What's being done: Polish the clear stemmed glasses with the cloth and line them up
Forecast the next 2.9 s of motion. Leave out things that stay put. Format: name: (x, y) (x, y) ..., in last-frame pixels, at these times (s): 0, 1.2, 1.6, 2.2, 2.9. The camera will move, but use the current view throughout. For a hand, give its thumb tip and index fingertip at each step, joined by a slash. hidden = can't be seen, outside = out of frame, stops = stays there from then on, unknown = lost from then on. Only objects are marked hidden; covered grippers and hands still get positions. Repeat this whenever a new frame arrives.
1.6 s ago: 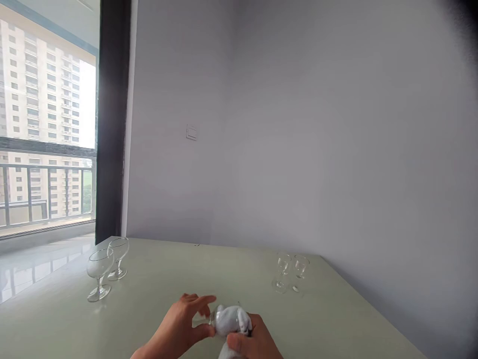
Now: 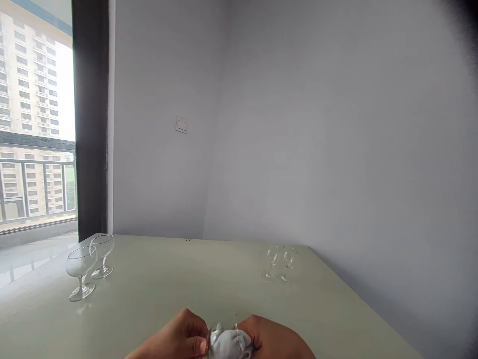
white polishing cloth: (230, 344) (210, 306) (215, 299) (207, 346) (209, 328)
clear stemmed glass: (220, 341) (229, 311) (213, 299) (215, 300) (195, 288)
right hand: outside/(239, 350) (238, 280)/(220, 297) (221, 305)/(219, 301) outside/(191, 353) (210, 336)/(205, 329)

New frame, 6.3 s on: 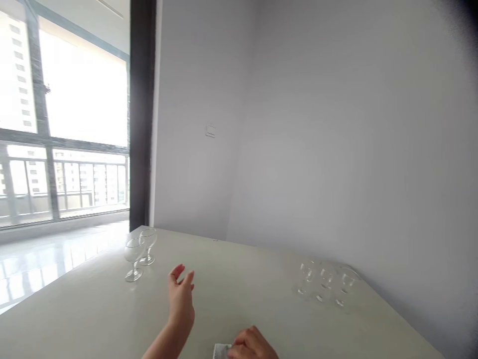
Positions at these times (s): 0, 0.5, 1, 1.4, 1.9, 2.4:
white polishing cloth: (222, 351) (225, 356) outside (249, 335) (270, 332) (239, 329)
clear stemmed glass: (134, 256) (133, 259) (182, 270) (215, 280) (228, 298) (231, 310)
left hand: (190, 271)/(183, 268) (138, 255)/(134, 256) (189, 275)/(185, 268) (221, 291)/(219, 280) (223, 300)/(223, 286) (219, 318)/(227, 301)

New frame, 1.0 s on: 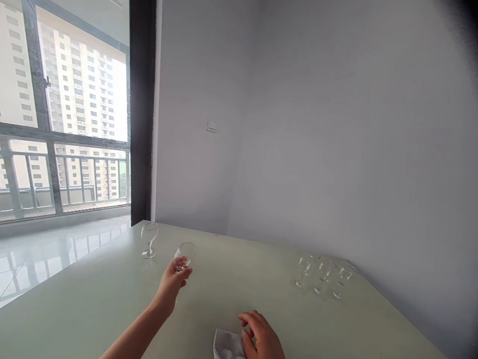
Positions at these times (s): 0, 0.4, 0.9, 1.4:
white polishing cloth: (228, 346) (249, 322) (268, 319) (239, 317)
clear stemmed glass: (184, 261) (216, 271) (229, 288) (232, 299)
left hand: (190, 266)/(186, 260) (222, 281)/(219, 271) (224, 290)/(223, 277) (220, 307)/(227, 291)
right hand: (243, 336)/(234, 327) (256, 302)/(263, 310) (277, 301)/(284, 314) (235, 326)/(231, 301)

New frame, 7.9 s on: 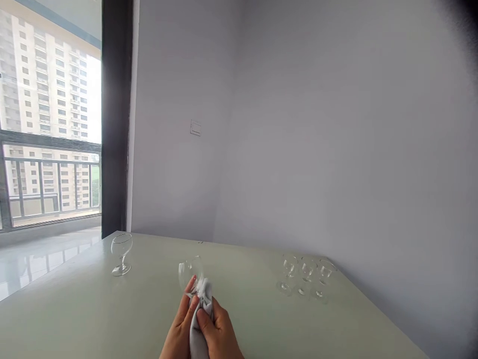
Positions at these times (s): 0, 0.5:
clear stemmed glass: (191, 282) (182, 285)
right hand: (202, 304)/(196, 295) (204, 338)/(194, 326)

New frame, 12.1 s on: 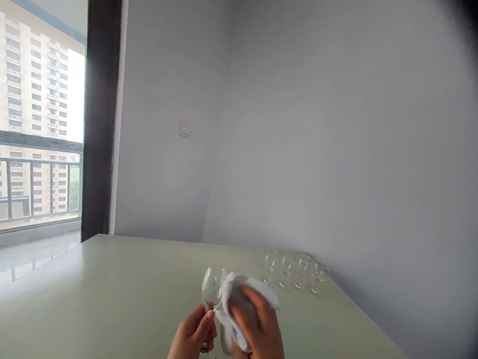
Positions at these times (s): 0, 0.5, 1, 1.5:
white polishing cloth: (240, 304) (233, 294) (221, 315) (215, 304)
clear stemmed glass: (213, 297) (223, 300) (216, 299) (210, 292)
right hand: (232, 328)/(227, 303) (242, 278)/(231, 274) (227, 291)/(212, 311) (219, 288)/(216, 272)

